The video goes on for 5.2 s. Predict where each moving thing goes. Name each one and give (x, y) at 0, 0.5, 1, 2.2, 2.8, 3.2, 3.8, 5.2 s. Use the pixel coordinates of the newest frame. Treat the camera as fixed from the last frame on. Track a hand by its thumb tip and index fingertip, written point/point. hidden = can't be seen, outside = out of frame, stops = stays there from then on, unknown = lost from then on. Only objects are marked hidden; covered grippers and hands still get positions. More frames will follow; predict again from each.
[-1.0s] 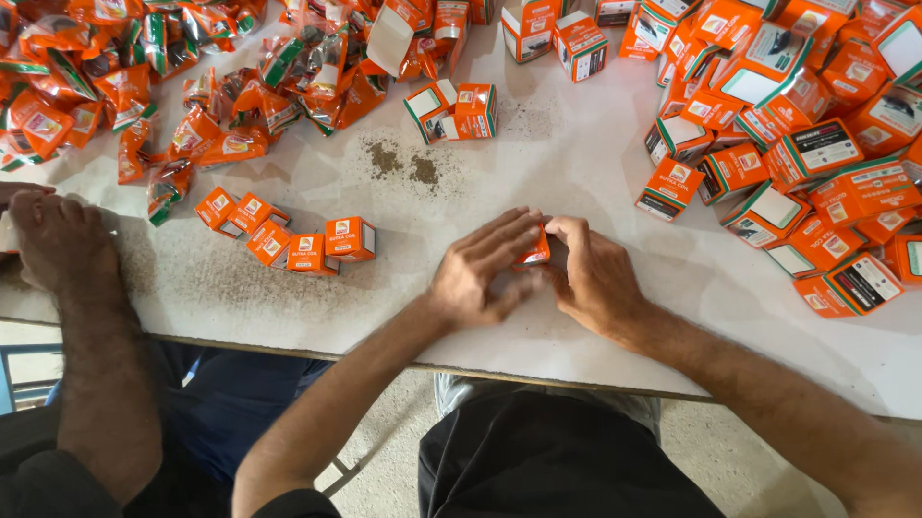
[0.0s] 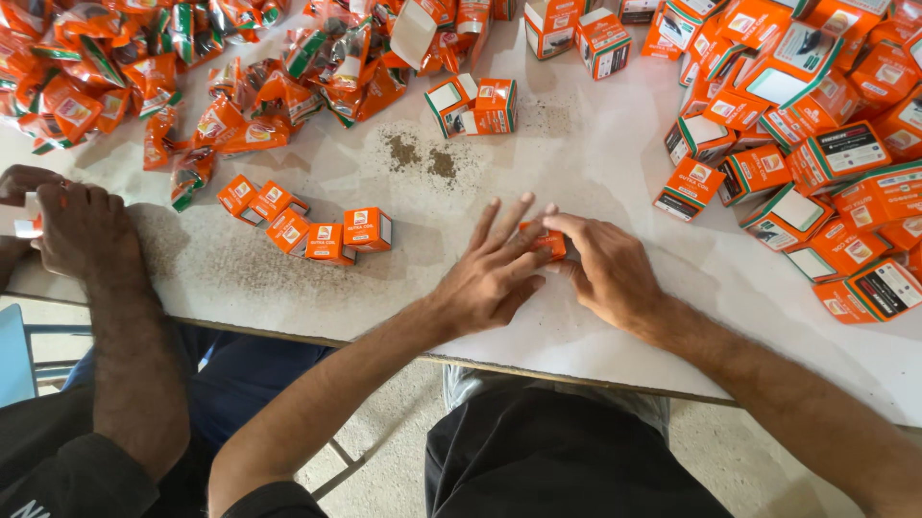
small orange carton: (549, 243) (671, 79) (641, 98) stops
small orange carton: (494, 107) (525, 105) (581, 190) (576, 223) (559, 211) (556, 205) (556, 200) (566, 213)
left hand: (533, 277)/(550, 246) (525, 135)/(535, 88) (426, 72)/(449, 28) (558, 231)/(572, 198) (555, 209)/(544, 181) (557, 205)/(552, 189) (555, 199)/(544, 190) (559, 238)/(562, 220)
right hand: (559, 263)/(556, 225) (568, 219)/(606, 144) (566, 220)/(606, 177) (567, 241)/(572, 192) (557, 248)/(572, 187) (558, 244)/(574, 181) (566, 234)/(572, 182) (568, 238)/(577, 190)

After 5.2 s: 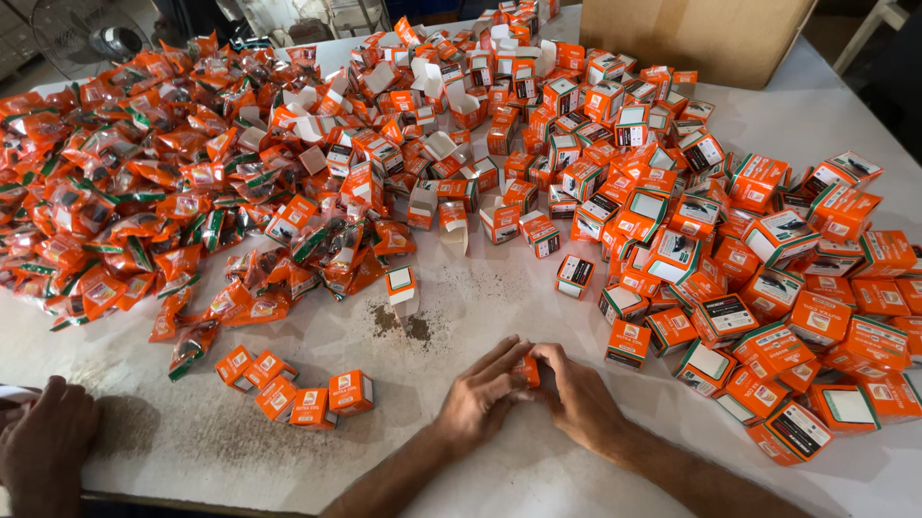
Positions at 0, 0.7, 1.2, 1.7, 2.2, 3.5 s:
small orange carton: (573, 276) (573, 276) (578, 246) stops
small orange carton: (527, 371) (632, 213) hidden hidden hidden hidden
heap of closed orange cartons: (735, 273) (735, 273) (750, 284) (736, 263) (744, 248) (724, 225)
left hand: (525, 394)/(524, 378) (505, 380)/(495, 350) (650, 370)/(596, 261) (673, 346)/(613, 246) (655, 410)/(628, 288) (674, 344)/(617, 251)
right hand: (535, 392)/(536, 349) (605, 315)/(618, 284) outside (845, 211)/(858, 170) outside (711, 432)/(743, 370)

